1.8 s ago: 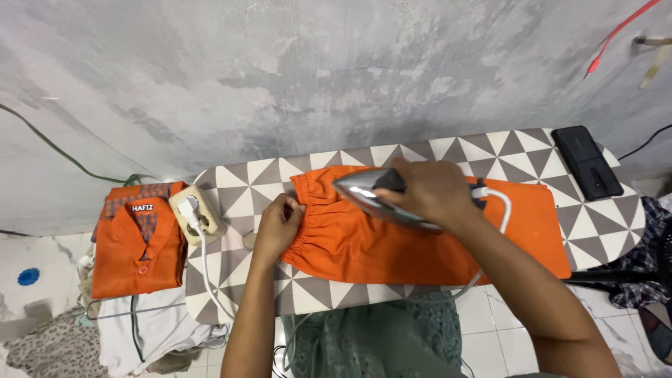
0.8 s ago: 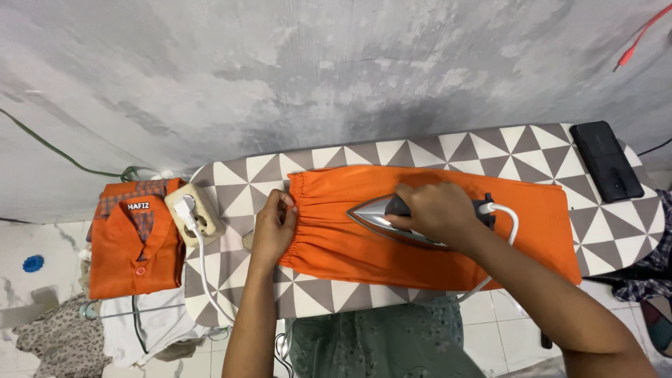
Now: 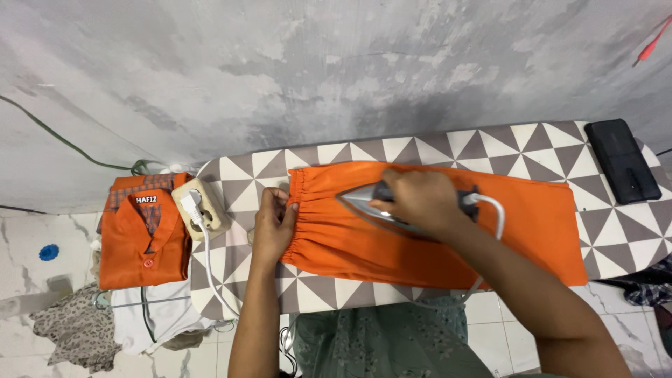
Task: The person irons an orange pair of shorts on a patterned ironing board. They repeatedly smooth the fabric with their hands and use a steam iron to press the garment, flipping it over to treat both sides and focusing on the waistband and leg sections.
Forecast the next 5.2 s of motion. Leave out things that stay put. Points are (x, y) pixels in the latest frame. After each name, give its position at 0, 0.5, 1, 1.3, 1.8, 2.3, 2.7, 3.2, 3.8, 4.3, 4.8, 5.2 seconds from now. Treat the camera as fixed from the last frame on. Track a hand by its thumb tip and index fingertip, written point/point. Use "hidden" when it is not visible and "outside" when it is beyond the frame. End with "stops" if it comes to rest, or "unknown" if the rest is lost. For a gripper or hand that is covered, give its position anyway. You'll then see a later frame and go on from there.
orange shorts: (430, 229) (428, 226) (429, 226) (426, 227) (423, 225) (427, 227) (422, 221) (420, 221) (415, 222) (416, 219) (414, 219) (409, 222)
gray steam iron: (404, 206) (446, 212) (374, 228) (414, 228) (462, 235) (361, 235) (411, 241) (381, 245) (368, 242) (361, 240) (371, 243) (433, 260)
left hand: (296, 202)/(287, 199) (295, 217)/(282, 212) (284, 218)/(271, 212) (282, 219)/(269, 213) (282, 224)/(268, 218) (279, 231)/(268, 221) (275, 230)/(265, 222) (271, 241)/(260, 220) (267, 240)/(256, 222) (267, 237)/(254, 221) (259, 236)/(242, 224) (258, 239)/(242, 227)
right hand: (371, 209)/(393, 186) (413, 210)/(438, 190) (339, 238)/(356, 213) (380, 235)/(403, 215) (428, 234)/(455, 218) (324, 254)/(343, 230) (376, 252)/(397, 227) (347, 264)/(363, 234) (338, 274)/(353, 244) (331, 270)/(343, 239) (345, 276)/(353, 244) (405, 292)/(417, 263)

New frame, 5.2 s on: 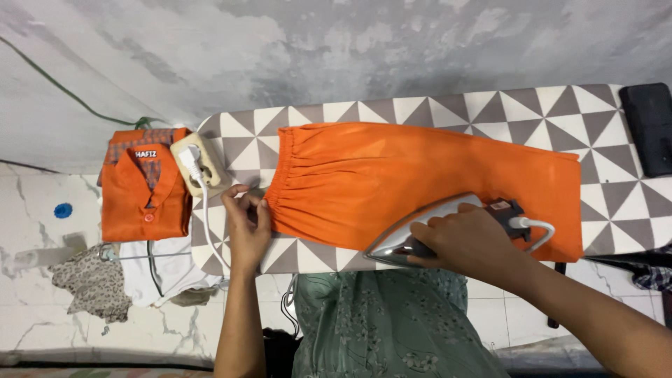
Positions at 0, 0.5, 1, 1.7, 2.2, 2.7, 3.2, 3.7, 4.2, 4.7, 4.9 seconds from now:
orange shorts: (422, 191) (428, 193) (430, 198) (392, 190) (388, 193) (386, 192) (382, 192) (330, 187) (351, 194) (382, 155) (388, 173)
gray steam iron: (445, 233) (567, 215) outside outside outside (649, 210) stops
left hand: (263, 201)/(247, 189) (358, 226)/(357, 190) (537, 265)/(550, 240) (422, 203)/(417, 197) (406, 206)/(385, 174) (409, 223)/(401, 184) (422, 270)/(402, 217) (344, 234)/(351, 222) (355, 259)/(371, 248) (337, 210)/(316, 188) (336, 226)/(314, 209)
right hand: (413, 263)/(428, 235) (588, 210)/(606, 210) outside outside outside outside (459, 205)/(456, 175) (371, 176)/(391, 130) (384, 182)/(377, 151) (419, 182)/(423, 154) (457, 204)/(475, 173)

